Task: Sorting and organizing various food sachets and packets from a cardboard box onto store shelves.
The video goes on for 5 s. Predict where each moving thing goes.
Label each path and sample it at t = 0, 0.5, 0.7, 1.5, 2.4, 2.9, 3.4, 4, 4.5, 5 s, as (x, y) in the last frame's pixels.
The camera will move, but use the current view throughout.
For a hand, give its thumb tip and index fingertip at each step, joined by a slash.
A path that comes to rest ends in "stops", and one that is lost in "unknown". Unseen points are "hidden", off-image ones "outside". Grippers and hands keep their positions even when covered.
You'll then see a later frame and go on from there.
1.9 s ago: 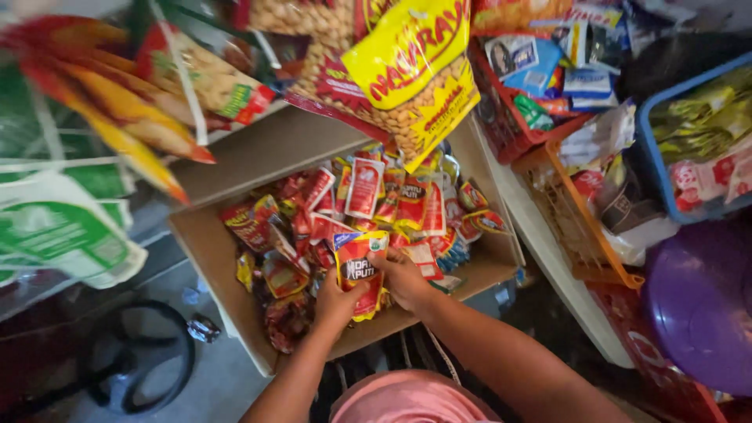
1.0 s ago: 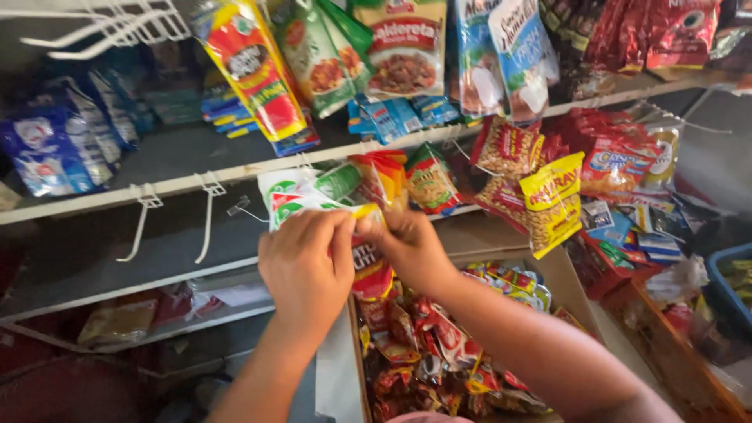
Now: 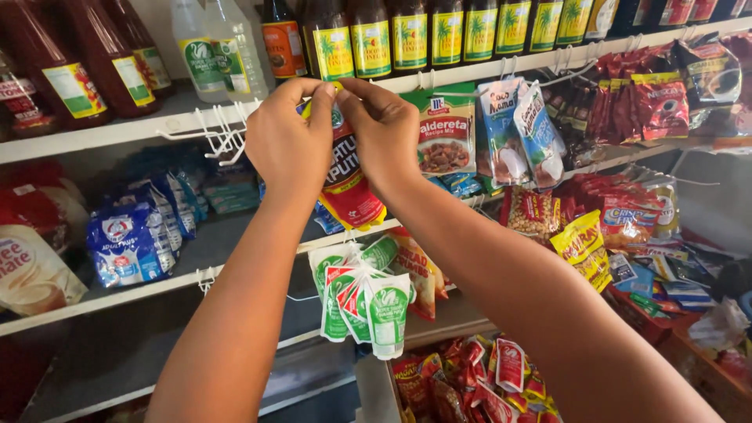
red Datu Puti soy sauce pouch: (343, 162) (343, 167) (343, 168) (331, 171) hidden hidden hidden hidden hidden (363, 184)
Datu Puti budget pack pouch: hidden hidden hidden hidden hidden hidden outside outside outside (546, 401)
left hand: (328, 84)/(323, 91) (324, 90)/(319, 97) (323, 95)/(319, 104) (318, 120)/(304, 130) (539, 315)/(548, 306) (598, 419)/(593, 408) outside outside outside (532, 385)/(523, 378)
right hand: (342, 93)/(340, 82) (342, 99)/(336, 97) (340, 106)/(336, 99) (339, 188)/(339, 139) (530, 331)/(522, 309) outside/(599, 417) outside outside outside (550, 383)/(544, 380)

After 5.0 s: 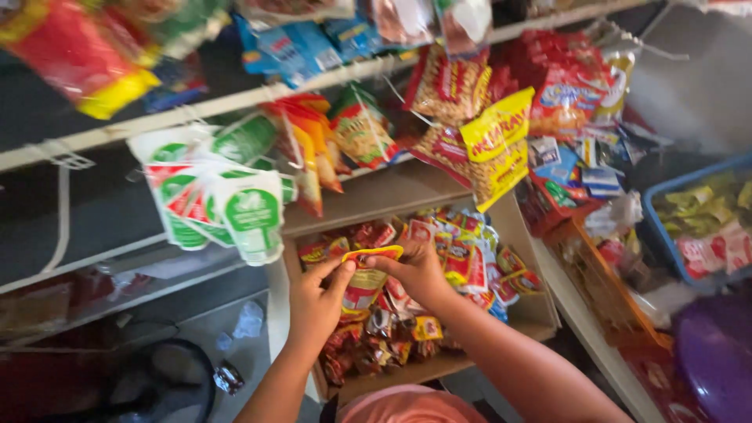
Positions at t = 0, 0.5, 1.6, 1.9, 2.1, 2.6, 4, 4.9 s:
Datu Puti budget pack pouch: (367, 277) (225, 251) (2, 20) (3, 2) outside outside (64, 14) hidden
left hand: (349, 267)/(349, 259) (210, 263)/(202, 264) outside outside outside outside outside (358, 245)/(364, 229)
right hand: (373, 263)/(371, 260) (285, 225)/(290, 213) outside outside outside outside (50, 2)/outside (379, 245)/(373, 223)

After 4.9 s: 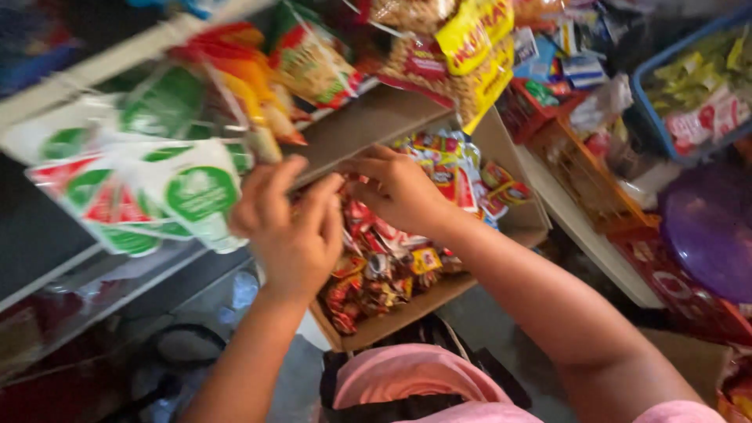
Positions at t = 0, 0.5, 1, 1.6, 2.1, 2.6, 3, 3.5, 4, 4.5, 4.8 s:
red Datu Puti soy sauce pouch: (436, 185) (436, 185) (436, 185) (436, 185) (436, 185) (436, 185) (436, 185) (439, 188) (436, 193) (430, 242) (407, 236)
brown sachet with yellow price label: hidden (426, 252) (421, 261) (412, 243) (389, 243) (370, 259) (370, 259) (370, 259) (370, 259) (370, 259) hidden
left hand: (328, 200)/(330, 179) (419, 255)/(418, 244) (416, 269)/(411, 246) (428, 247)/(397, 228) (390, 251)/(382, 230) (412, 247)/(411, 237) (429, 217)/(422, 227) (439, 213)/(432, 210) (428, 215)/(431, 219) (411, 236)/(423, 247) (405, 241)/(395, 229)
right hand: (353, 193)/(339, 167) (445, 243)/(440, 237) (455, 262)/(445, 242) (431, 234)/(425, 238) (431, 267)/(429, 263) (441, 271)/(439, 257) (445, 259)/(441, 257) (447, 227)/(441, 221) (437, 214)/(436, 214) (425, 246)/(428, 242) (424, 272)/(427, 269)

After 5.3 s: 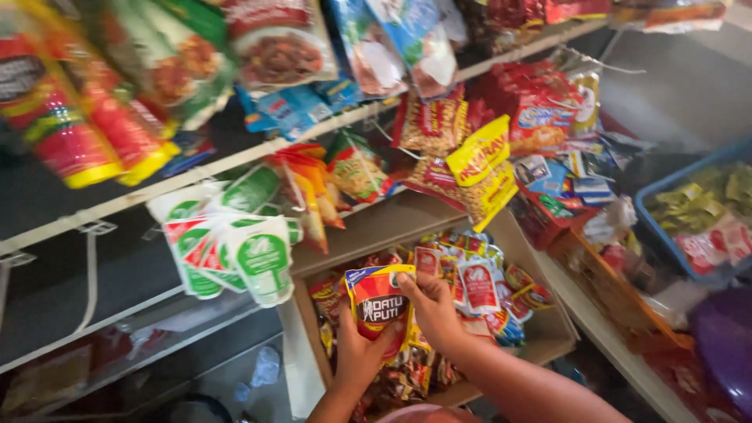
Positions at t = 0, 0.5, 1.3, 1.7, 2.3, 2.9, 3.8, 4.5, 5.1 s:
red Datu Puti soy sauce pouch: (382, 308) (217, 280) (69, 118) (72, 120) (91, 129) (110, 104) hidden hidden hidden
Datu Puti budget pack pouch: (450, 273) (450, 273) (450, 273) (450, 273) (450, 273) (450, 273) (450, 273) (450, 273) (462, 297)
left hand: (396, 322)/(368, 296) (187, 229)/(182, 208) outside outside outside (45, 12)/(23, 23) (418, 282)/(425, 275) (466, 318)/(466, 306) (467, 326)/(465, 320)
right hand: (402, 277)/(392, 281) (229, 223)/(255, 239) outside outside (48, 83)/outside (116, 115)/(96, 55) (410, 298)/(410, 277) (484, 345)/(482, 346) (477, 340)/(469, 337)

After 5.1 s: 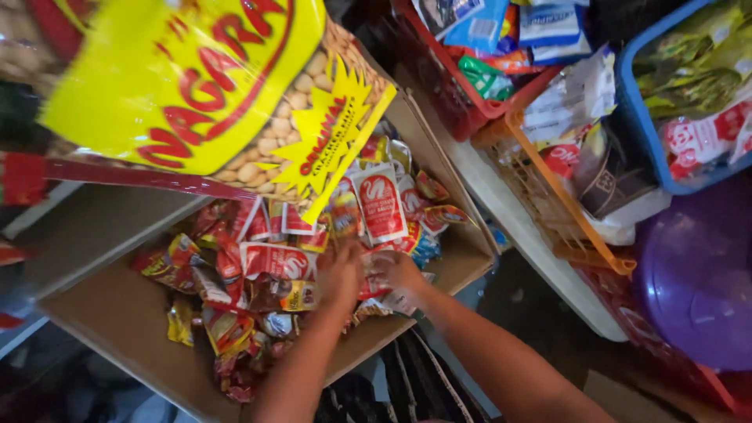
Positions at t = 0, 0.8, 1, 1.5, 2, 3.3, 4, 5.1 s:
Datu Puti budget pack pouch: (343, 221) (269, 325) outside hidden hidden hidden hidden hidden
left hand: (357, 254)/(357, 244) outside outside unknown
right hand: (375, 263)/(367, 257) (284, 326)/(280, 323) outside/(172, 420) unknown

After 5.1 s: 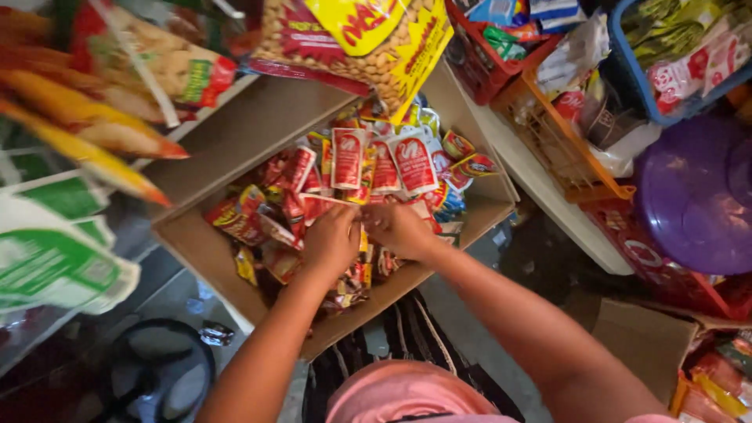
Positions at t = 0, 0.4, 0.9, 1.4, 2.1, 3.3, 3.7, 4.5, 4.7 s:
Datu Puti budget pack pouch: (365, 176) (365, 176) (361, 173) (384, 200) (373, 253) hidden hidden hidden hidden
left hand: (354, 224)/(357, 211) (379, 226)/(377, 214) (367, 198)/(356, 175) (395, 224)/(381, 206) (360, 247)/(341, 220) unknown
right hand: (372, 229)/(362, 214) (398, 238)/(392, 226) (406, 241)/(399, 235) (399, 216)/(394, 216) (367, 234)/(356, 231) unknown

